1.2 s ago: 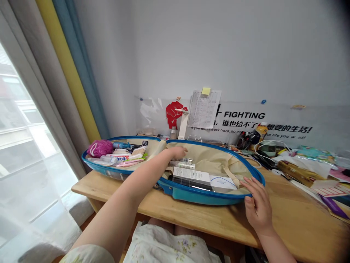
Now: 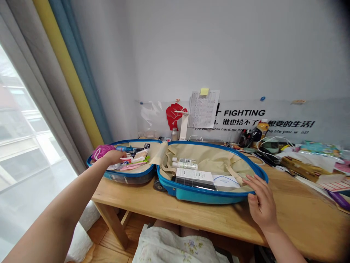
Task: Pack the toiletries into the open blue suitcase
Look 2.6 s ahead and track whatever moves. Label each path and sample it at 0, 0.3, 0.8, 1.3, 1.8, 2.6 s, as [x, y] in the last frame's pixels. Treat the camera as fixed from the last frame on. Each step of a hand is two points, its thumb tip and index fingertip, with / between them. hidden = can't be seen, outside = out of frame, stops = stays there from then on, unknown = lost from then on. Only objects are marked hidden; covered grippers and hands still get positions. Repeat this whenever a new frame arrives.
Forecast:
white toothpaste tube with red and blue print: [125, 159] [125, 157] [134, 137] [216, 148] [214, 162] [212, 161]
left hand: [125, 161]/[125, 158] [124, 158]/[125, 157] [132, 138]/[133, 137] [210, 150]/[212, 145] [215, 163]/[213, 160] [149, 138]/[148, 134]

